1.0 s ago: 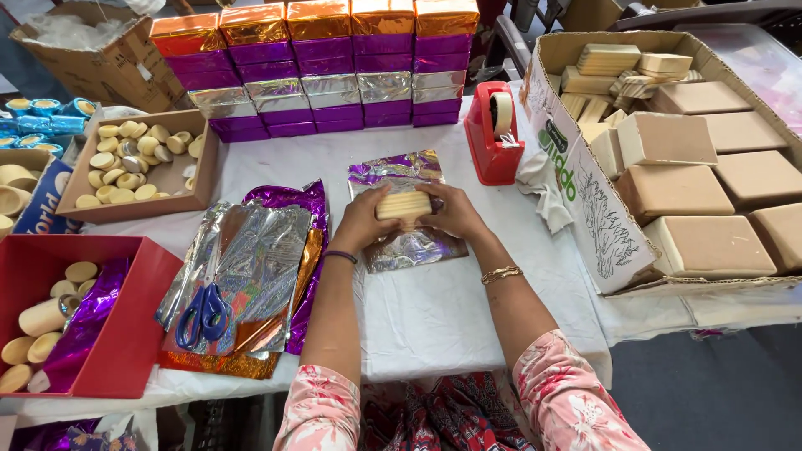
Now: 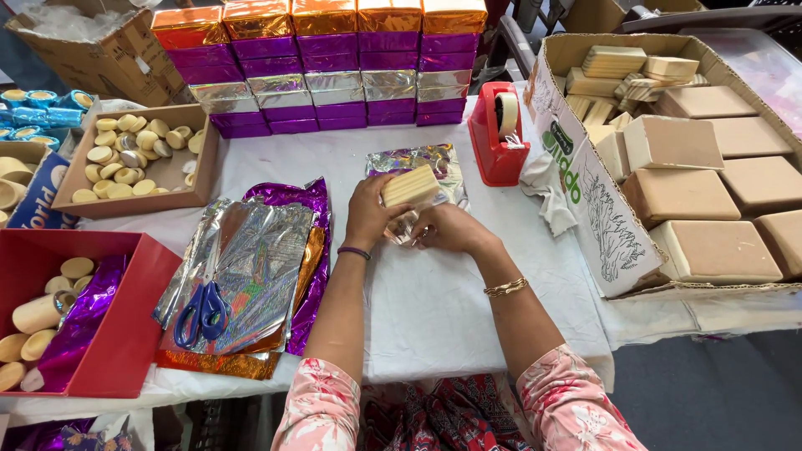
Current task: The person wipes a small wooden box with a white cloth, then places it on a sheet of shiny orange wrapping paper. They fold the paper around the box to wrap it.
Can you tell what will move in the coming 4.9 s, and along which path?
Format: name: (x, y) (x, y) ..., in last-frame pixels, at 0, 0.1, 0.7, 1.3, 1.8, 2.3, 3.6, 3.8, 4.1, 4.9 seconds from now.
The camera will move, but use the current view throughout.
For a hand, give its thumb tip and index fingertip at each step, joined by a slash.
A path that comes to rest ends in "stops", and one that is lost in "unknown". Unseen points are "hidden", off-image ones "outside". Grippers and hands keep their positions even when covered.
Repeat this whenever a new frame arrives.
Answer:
small pale wooden box: (411, 188) (412, 191) (420, 208) hidden hidden hidden hidden hidden hidden hidden
left hand: (412, 210)/(395, 177) (412, 213)/(396, 179) (415, 225)/(408, 197) (413, 219)/(403, 196) (397, 202)/(392, 195) (398, 192)/(395, 183) (414, 233)/(410, 200) (417, 235)/(412, 202) (417, 236)/(412, 202) (414, 229)/(408, 202)
right hand: (421, 251)/(413, 236) (421, 249)/(412, 242) (443, 248)/(424, 231) (435, 206)/(436, 188) (432, 201)/(446, 163) (440, 195)/(441, 172) (448, 235)/(446, 193) (478, 194)/(477, 167) (467, 193)/(473, 171) (423, 241)/(424, 202)

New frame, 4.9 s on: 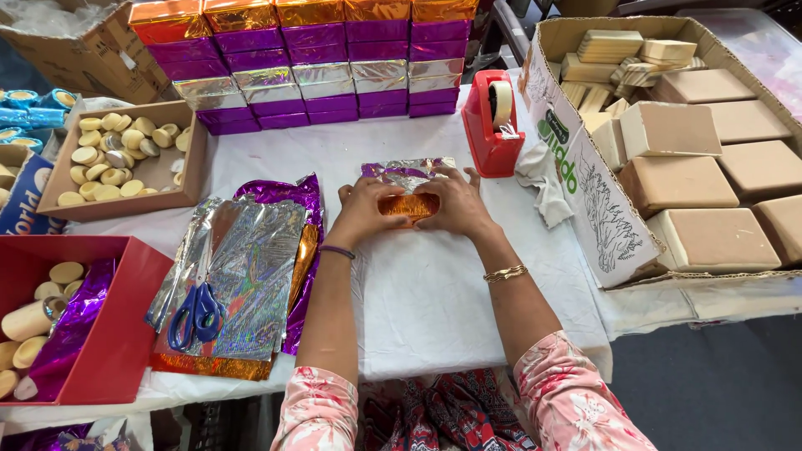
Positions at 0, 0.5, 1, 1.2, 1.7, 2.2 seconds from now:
left hand: (409, 220)/(402, 193) (412, 231)/(408, 196) (409, 237)/(409, 202) (407, 240)/(409, 206) (407, 234)/(407, 223) (401, 222)/(405, 213)
right hand: (418, 232)/(418, 193) (419, 232)/(421, 196) (425, 204)/(426, 195) (422, 209)/(427, 200) (431, 237)/(428, 216) (422, 225)/(427, 218)

